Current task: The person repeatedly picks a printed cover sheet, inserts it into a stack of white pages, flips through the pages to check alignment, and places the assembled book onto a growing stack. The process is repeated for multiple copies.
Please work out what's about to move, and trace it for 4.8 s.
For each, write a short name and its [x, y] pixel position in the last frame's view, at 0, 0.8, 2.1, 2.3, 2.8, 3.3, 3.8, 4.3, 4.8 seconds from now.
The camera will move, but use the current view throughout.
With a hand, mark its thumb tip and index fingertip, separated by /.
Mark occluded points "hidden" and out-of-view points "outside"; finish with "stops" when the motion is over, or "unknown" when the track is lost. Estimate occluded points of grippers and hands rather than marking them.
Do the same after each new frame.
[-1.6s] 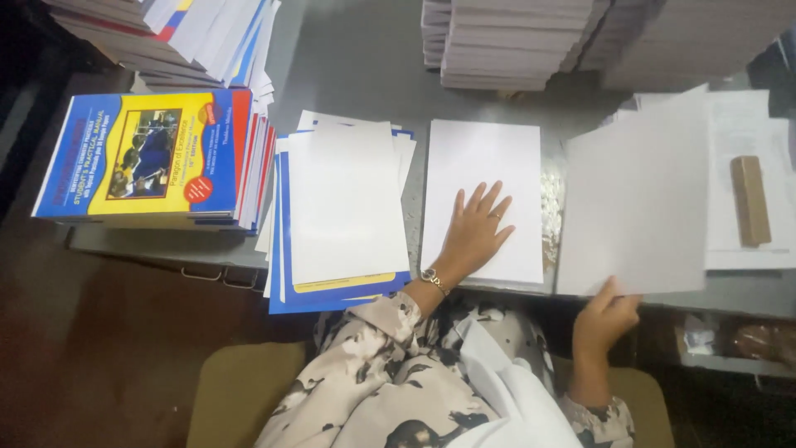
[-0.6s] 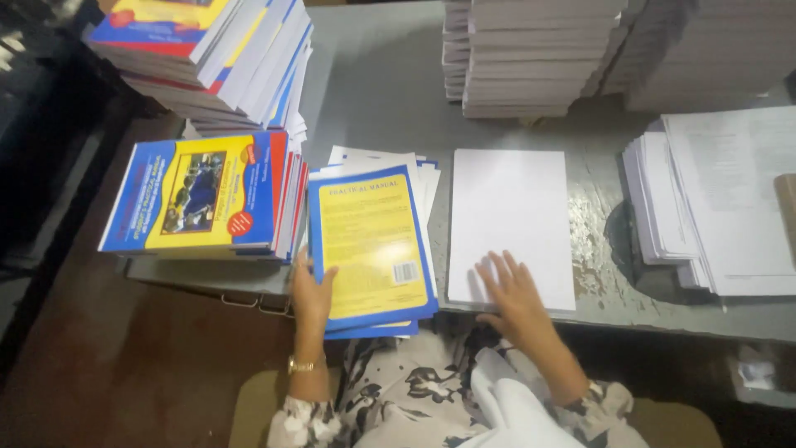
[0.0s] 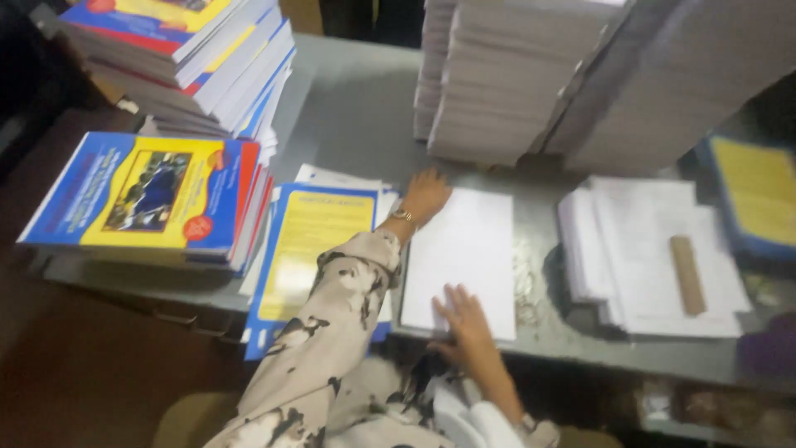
block of white printed pages: [460, 261] [527, 324] [558, 278] [559, 281] [526, 306] [531, 211] outside outside outside
left hand: [448, 187]/[442, 183] [405, 198]/[449, 249] [443, 253]/[442, 240] [446, 254]/[443, 242] [430, 277]/[433, 260] [344, 224]/[354, 218] [337, 232]/[346, 229] stops
right hand: [432, 343]/[434, 302] [600, 306]/[594, 310] [575, 294]/[583, 287] [576, 295]/[586, 287] [565, 334]/[559, 315] [589, 257]/[586, 226] outside outside outside

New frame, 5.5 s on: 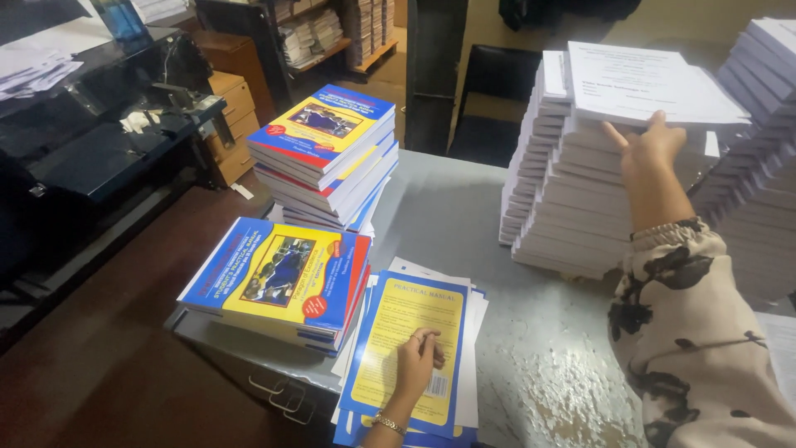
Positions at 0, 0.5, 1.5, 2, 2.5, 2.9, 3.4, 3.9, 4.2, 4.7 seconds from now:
blue, yellow and red front cover with photo: [279, 270] [279, 270] [279, 270] [279, 270] [279, 270] [279, 270] [294, 262] stops
left hand: [433, 337]/[442, 336] [432, 340]/[438, 335] [339, 326]/[342, 314] [337, 321]/[342, 309] [338, 320]/[343, 308] [338, 317]/[345, 308] [345, 319]/[338, 309] [341, 340]/[342, 325] [342, 338]/[343, 328] [343, 329]/[342, 318]

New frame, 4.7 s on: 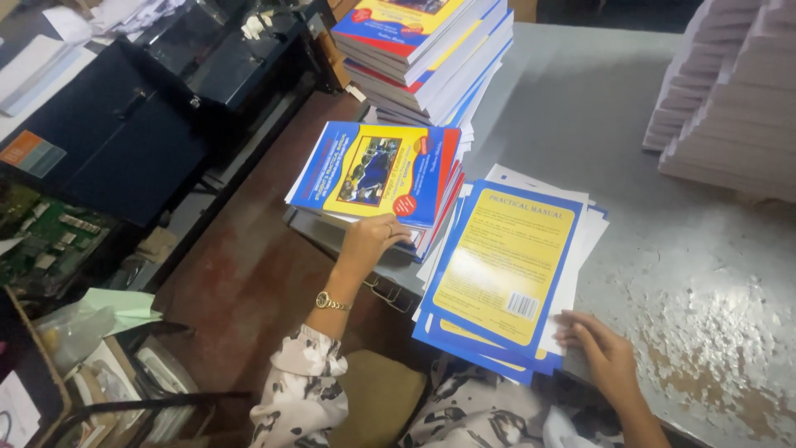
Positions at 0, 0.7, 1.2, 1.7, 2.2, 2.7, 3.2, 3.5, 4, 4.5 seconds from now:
blue, yellow and red front cover with photo: [369, 171] [379, 193] [461, 299] [705, 378] [777, 433] [749, 389] [756, 340] [753, 350] [726, 340] [738, 352]
block of white printed manual pages: hidden hidden [488, 397] [764, 327] outside outside hidden hidden hidden hidden
left hand: [409, 240]/[409, 230] [419, 265]/[416, 268] [335, 303]/[381, 293] [569, 338]/[570, 301] [660, 362]/[652, 319] [617, 321]/[615, 301] [630, 291]/[637, 265] [675, 237]/[706, 241] outside/[725, 431] outside/[709, 433]
right hand: [575, 326]/[561, 315] [474, 234]/[444, 253] [534, 342]/[534, 311] outside outside outside outside [710, 417]/[724, 423] [657, 416]/[679, 416] [667, 442]/[681, 422]

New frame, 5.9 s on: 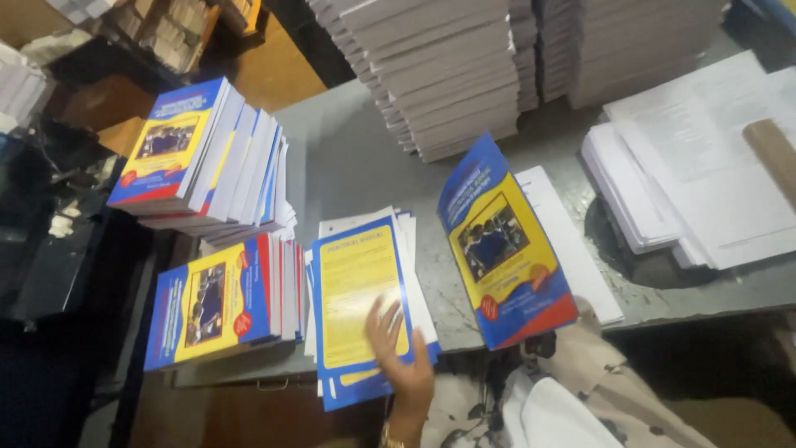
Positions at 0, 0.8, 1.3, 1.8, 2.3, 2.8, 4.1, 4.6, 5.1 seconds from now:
blue, yellow and red front cover with photo: [500, 243] [496, 249] [425, 283] [428, 301] [420, 311] [422, 318] [414, 321] [405, 335] [385, 350]
left hand: [411, 327]/[377, 303] [504, 201]/[431, 165] [385, 266]/[381, 262] [374, 285]/[375, 297] [370, 296]/[371, 309] [371, 306]/[372, 320] [376, 357]/[378, 361] [368, 374]/[373, 385] [356, 396]/[357, 399]
right hand: [456, 233]/[453, 217] [452, 236]/[446, 226] [463, 227]/[459, 220] [454, 232]/[446, 216] [454, 232]/[447, 216] [453, 234]/[446, 217] [470, 284]/[464, 255] stops

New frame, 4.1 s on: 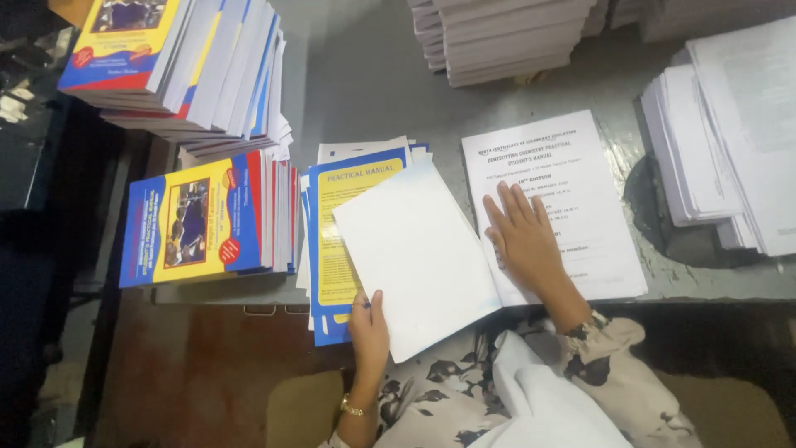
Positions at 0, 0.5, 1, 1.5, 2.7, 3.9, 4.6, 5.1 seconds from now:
blue, yellow and red front cover with photo: [417, 259] [406, 271] [382, 284] [375, 292] [361, 273] [350, 256] stops
block of white printed manual pages: [552, 208] [552, 208] [552, 208] [552, 208] [552, 220] [525, 228] [481, 230] [481, 230]
yellow and blue back cover sheet: hidden hidden hidden hidden hidden [516, 197] [513, 200] [541, 165]
left hand: [378, 295]/[380, 298] [368, 310]/[372, 321] [354, 330]/[354, 331] [336, 323]/[330, 317] [382, 311]/[385, 295] [472, 196]/[428, 147] [455, 136]/[449, 134] [509, 216]/[532, 206]
right hand: [489, 230]/[486, 197] [488, 231]/[484, 197] [488, 233]/[485, 199] [492, 233]/[490, 200] [550, 278]/[533, 257] [570, 281]/[602, 242] [568, 285]/[554, 255] [573, 267]/[583, 241]

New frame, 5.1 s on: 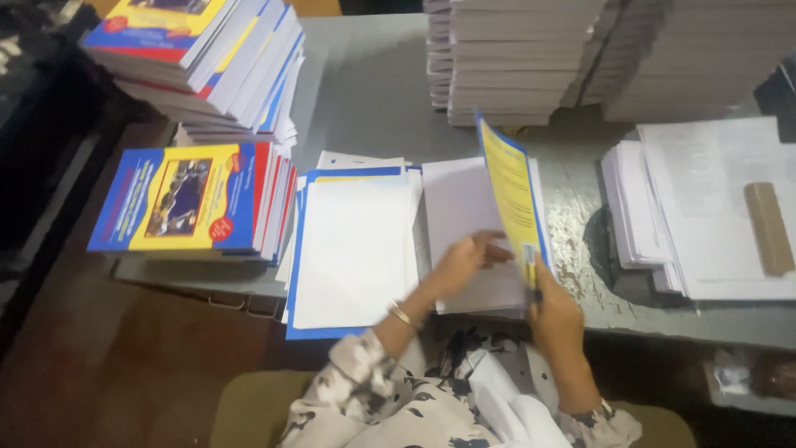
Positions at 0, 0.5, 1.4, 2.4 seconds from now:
block of white printed manual pages: [466, 230] [466, 230] [466, 230] [495, 265]
yellow and blue back cover sheet: [512, 205] [687, 185] [355, 255] [349, 242]
left hand: [486, 236]/[505, 232] [506, 289]/[498, 253] [331, 273]/[303, 257] [475, 218]/[461, 189]
right hand: [532, 293]/[542, 271] [645, 290]/[629, 311] [459, 313]/[453, 282] [515, 325]/[503, 311]

